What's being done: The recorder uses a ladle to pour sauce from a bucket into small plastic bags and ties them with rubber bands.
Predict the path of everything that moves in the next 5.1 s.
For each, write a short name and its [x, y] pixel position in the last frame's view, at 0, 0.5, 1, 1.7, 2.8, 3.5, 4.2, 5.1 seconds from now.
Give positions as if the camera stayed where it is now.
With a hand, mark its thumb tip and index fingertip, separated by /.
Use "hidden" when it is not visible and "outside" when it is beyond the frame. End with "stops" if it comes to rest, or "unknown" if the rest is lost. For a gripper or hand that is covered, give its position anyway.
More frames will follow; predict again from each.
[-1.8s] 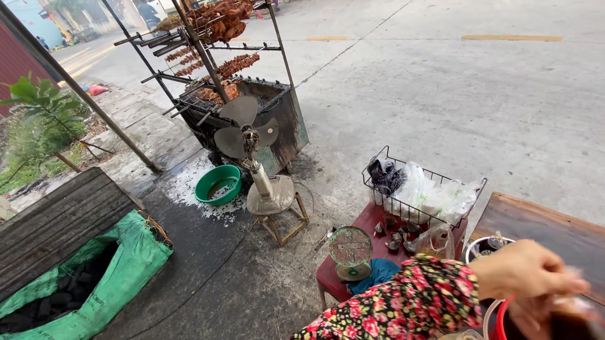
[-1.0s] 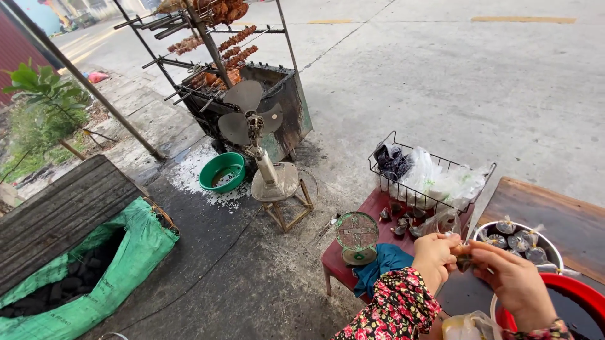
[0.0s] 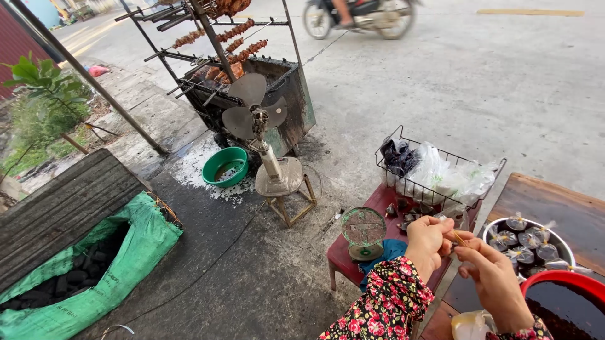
small clear sauce bag: [452, 240] [476, 241] [454, 257] [460, 264] [453, 241] [504, 244] hidden hidden
white plastic carrier bag: [473, 326] [473, 326] [473, 326] [473, 326] [473, 326] [473, 326] outside [459, 338]
left hand: [450, 219]/[443, 223] [472, 229]/[468, 235] [466, 244]/[458, 240] [453, 228]/[421, 197] [454, 227]/[446, 218] [502, 234]/[496, 234] [441, 322]/[443, 306] [461, 314]/[445, 328]
right hand: [460, 250]/[454, 250] [487, 236]/[479, 222] [468, 251]/[463, 250] [469, 253]/[464, 248] [489, 331]/[488, 319] outside outside outside

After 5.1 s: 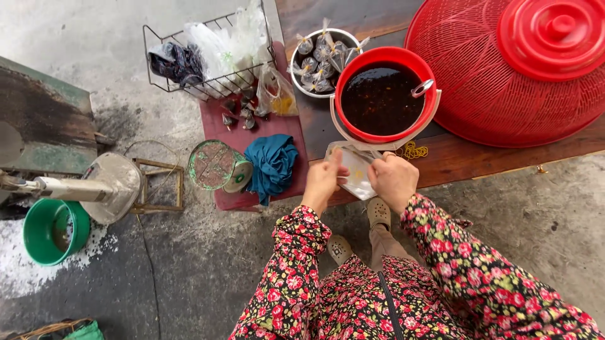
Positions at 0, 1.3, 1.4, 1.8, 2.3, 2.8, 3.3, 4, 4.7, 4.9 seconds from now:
small clear sauce bag: hidden [336, 223] [334, 215] [367, 210] [364, 176] [347, 146] [344, 122] [350, 125] [306, 132] [312, 132]
metal ladle: [422, 89] [422, 89] [422, 89] [422, 89] [422, 89] [422, 89] [422, 89] [422, 89] [384, 106] [370, 108]
left hand: [342, 154]/[343, 172] [335, 194]/[341, 179] [337, 180]/[344, 170] [353, 175]/[355, 177] [364, 180]/[353, 174] [334, 131]/[329, 125] [339, 127]/[344, 117] [332, 115]/[333, 99] [305, 128]/[302, 118] [311, 131]/[308, 120]
right hand: [369, 166]/[377, 171] [338, 202]/[340, 184] [346, 196]/[352, 184] [362, 174]/[368, 176] [370, 154]/[366, 169] [351, 135]/[342, 132] [351, 119]/[364, 107] [359, 139]/[354, 142] [394, 107]/[400, 100] [376, 113]/[380, 112]

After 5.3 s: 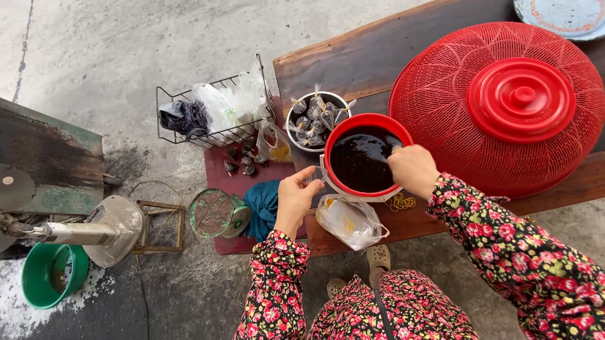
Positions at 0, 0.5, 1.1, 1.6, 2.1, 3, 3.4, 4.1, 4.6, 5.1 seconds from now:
small clear sauce bag: [317, 179] [325, 178] [330, 177] [329, 176] [325, 173] [352, 165] [353, 161] [341, 162] [342, 161] [353, 159]
metal ladle: [392, 147] [374, 141] [377, 163] [382, 146] [387, 161] [404, 149] [393, 162] [400, 172] [421, 157] [402, 153]
left hand: [320, 182]/[314, 168] [322, 182]/[321, 167] [333, 183]/[326, 165] [332, 182]/[325, 164] [330, 181]/[323, 161] [359, 169]/[359, 152] [360, 164]/[353, 146] [346, 170]/[337, 147] [348, 170]/[339, 147] [359, 168]/[353, 146]
right hand: [398, 164]/[400, 168] [390, 151]/[388, 140] [385, 168]/[383, 156] [404, 172]/[401, 160] [430, 149]/[422, 146] [456, 160]/[451, 144] [435, 206]/[436, 193] [430, 176]/[429, 166] [478, 147]/[469, 141] [454, 179]/[455, 163]

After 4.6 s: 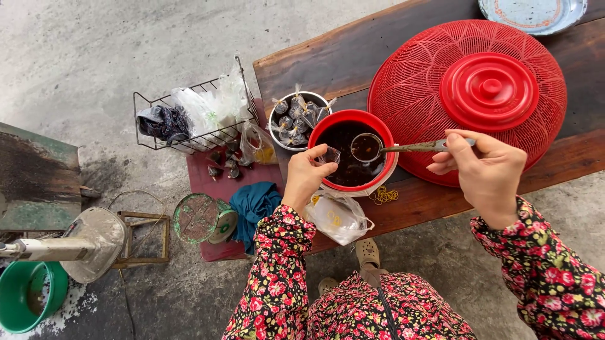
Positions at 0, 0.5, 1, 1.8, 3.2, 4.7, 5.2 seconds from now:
small clear sauce bag: [328, 158] [339, 155] [330, 157] [340, 157] [344, 175] [338, 174] [335, 178]
metal ladle: [403, 148] [385, 143] [392, 136] [389, 154] stops
left hand: [334, 166]/[325, 144] [345, 163]/[338, 142] [336, 164]/[326, 143] [331, 154]/[335, 143] [330, 165]/[331, 159] [331, 171]/[330, 161] [329, 159]/[328, 152]
right hand: [454, 135]/[446, 131] [434, 164]/[434, 148] [467, 132]/[455, 129] [355, 160]/[351, 163] [354, 157]/[353, 155] [353, 157]/[348, 158] [340, 162]/[338, 153]

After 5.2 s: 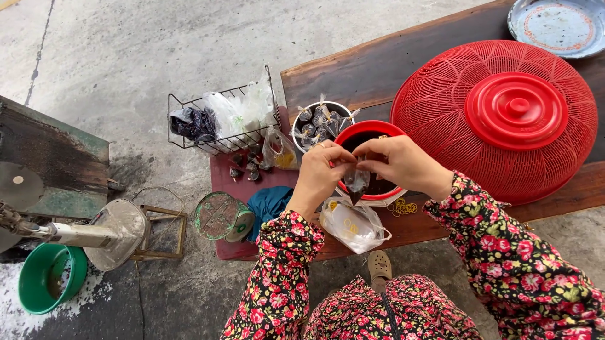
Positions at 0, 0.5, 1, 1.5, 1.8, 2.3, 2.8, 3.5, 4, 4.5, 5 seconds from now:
small clear sauce bag: [355, 182] [353, 168] [363, 168] [355, 157] [353, 176] [351, 182] [355, 182] [350, 209] [333, 181] [360, 146] [323, 156]
yellow rubber band: hidden hidden hidden hidden hidden hidden [414, 192] [345, 185] [352, 173] [364, 136] [324, 152]
left hand: [351, 164]/[350, 157] [354, 147]/[355, 145] [366, 152]/[368, 129] [357, 155]/[359, 156] [352, 168]/[351, 164] [355, 176]/[352, 170] [354, 177]/[352, 174] [347, 200]/[346, 196] [333, 162]/[325, 165] [359, 123]/[349, 131] [315, 145]/[313, 150]
right hand: [361, 166]/[360, 158] [360, 156]/[357, 147] [364, 141]/[363, 138] [389, 163]/[387, 160] [412, 210]/[411, 209] [391, 205]/[393, 201] [417, 187]/[421, 185] [363, 187]/[358, 186] [376, 174]/[375, 187] [377, 149]/[371, 164] [345, 142]/[334, 154]

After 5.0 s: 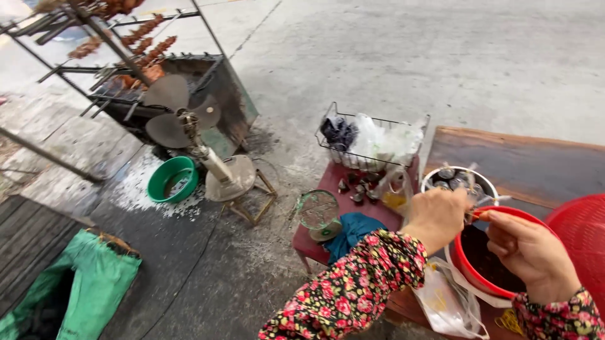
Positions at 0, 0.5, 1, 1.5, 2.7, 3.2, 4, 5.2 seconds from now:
small clear sauce bag: [469, 216] [438, 237] [442, 223] [428, 226] [442, 244] [450, 246] [428, 200] hidden
yellow rubber band: [473, 213] [456, 218] [443, 221] [431, 224] [443, 231] [445, 223] hidden hidden
left hand: [465, 203]/[457, 206] [433, 216]/[429, 221] [435, 210]/[451, 209] [424, 204]/[417, 209] [433, 218]/[425, 208] [440, 210]/[402, 179] [425, 186]/[415, 175] [423, 293]/[418, 276]
right hand: [505, 217]/[488, 221] [452, 232]/[443, 225] [446, 222]/[448, 218] [434, 235]/[432, 239] [458, 235]/[452, 229] [452, 236]/[444, 234] [536, 232]/[525, 228] [435, 320]/[435, 316]

